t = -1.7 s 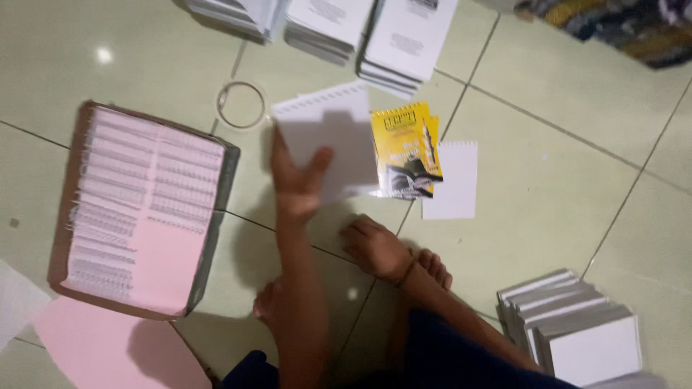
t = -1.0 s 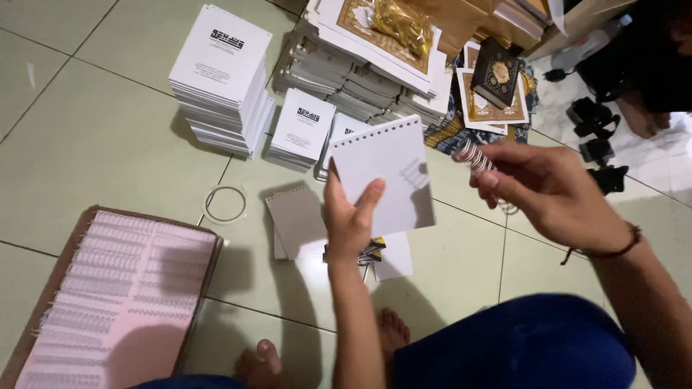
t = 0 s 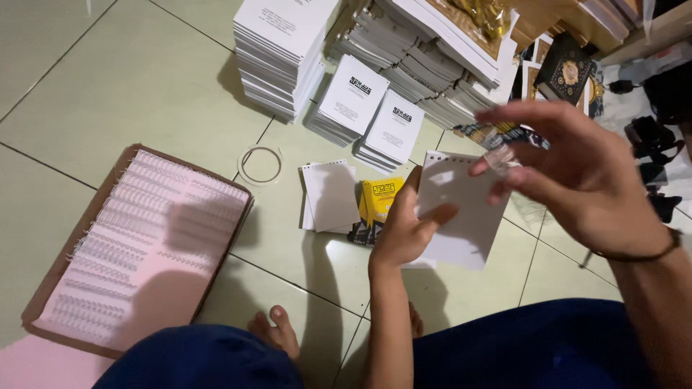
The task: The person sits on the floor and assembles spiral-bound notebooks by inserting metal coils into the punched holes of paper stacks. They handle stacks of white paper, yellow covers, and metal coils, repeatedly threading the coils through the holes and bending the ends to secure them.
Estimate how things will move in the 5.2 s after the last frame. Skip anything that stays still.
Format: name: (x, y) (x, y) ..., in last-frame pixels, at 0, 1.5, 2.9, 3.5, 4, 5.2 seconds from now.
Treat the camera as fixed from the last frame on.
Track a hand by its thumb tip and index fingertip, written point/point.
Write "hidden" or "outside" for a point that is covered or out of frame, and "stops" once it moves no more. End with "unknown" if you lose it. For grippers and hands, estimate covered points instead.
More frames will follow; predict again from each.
white hole-punched paper stack: (460, 211) (445, 211) (428, 212) (424, 214) (430, 221) (432, 218)
metal binding coil: (506, 168) (463, 163) (442, 161) (432, 163) hidden (436, 159)
left hand: (456, 204)/(448, 172) (439, 207)/(431, 167) (417, 212)/(406, 174) (424, 212)/(420, 181) (429, 215)/(427, 181) (430, 213)/(428, 173)
right hand: (507, 168)/(494, 120) (439, 176)/(432, 149) (430, 176)/(425, 157) (418, 176)/(416, 161) (418, 168)/(418, 173) (415, 171)/(418, 163)

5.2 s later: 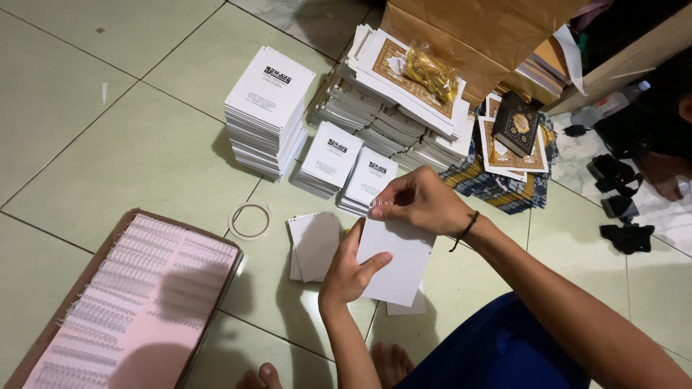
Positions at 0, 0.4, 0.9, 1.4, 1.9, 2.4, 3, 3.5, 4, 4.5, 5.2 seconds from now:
white hole-punched paper stack: (394, 257) (402, 259) (409, 254) (400, 248) (401, 244) (412, 255) (427, 273) (419, 269) (434, 273) (441, 260) (461, 264)
metal binding coil: (391, 205) (401, 209) (413, 213) (408, 205) (405, 210) (420, 241) (438, 280) (439, 279) (452, 266) (462, 254) (482, 260)
left hand: (391, 253)/(387, 218) (395, 253)/(391, 215) (403, 249)/(397, 223) (392, 244)/(387, 219) (395, 248)/(387, 226) (397, 265)/(390, 252) (384, 292)/(420, 265) (401, 277)/(427, 259) (401, 286)/(413, 285) (441, 268)/(449, 256) (433, 269)/(471, 256)
right hand: (374, 217)/(378, 210) (383, 219)/(386, 226) (409, 210)/(410, 222) (408, 211)/(412, 208) (428, 218)/(426, 214) (451, 250)/(453, 235) (474, 285)/(476, 268) (426, 305)/(430, 252) (423, 280)/(427, 265) (434, 264)/(443, 253) (469, 266)/(481, 260)

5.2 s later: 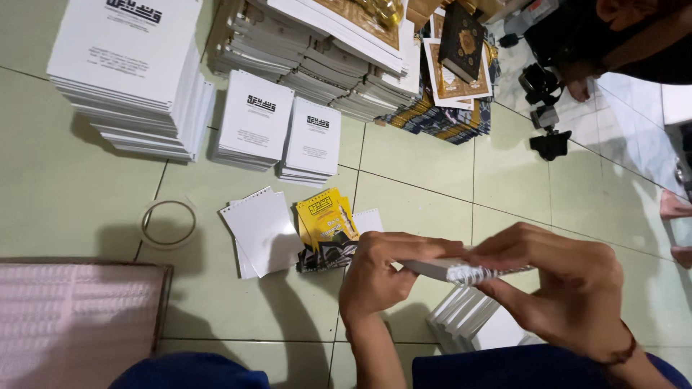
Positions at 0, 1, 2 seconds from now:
white hole-punched paper stack: (454, 269) (421, 242) (312, 264)
metal binding coil: (484, 272) (447, 242) (327, 269)
left hand: (415, 269)/(461, 253) (395, 241)/(409, 246) (293, 262)/(299, 244)
right hand: (472, 284)/(481, 269) (429, 261)/(441, 242) (324, 282)/(319, 263)

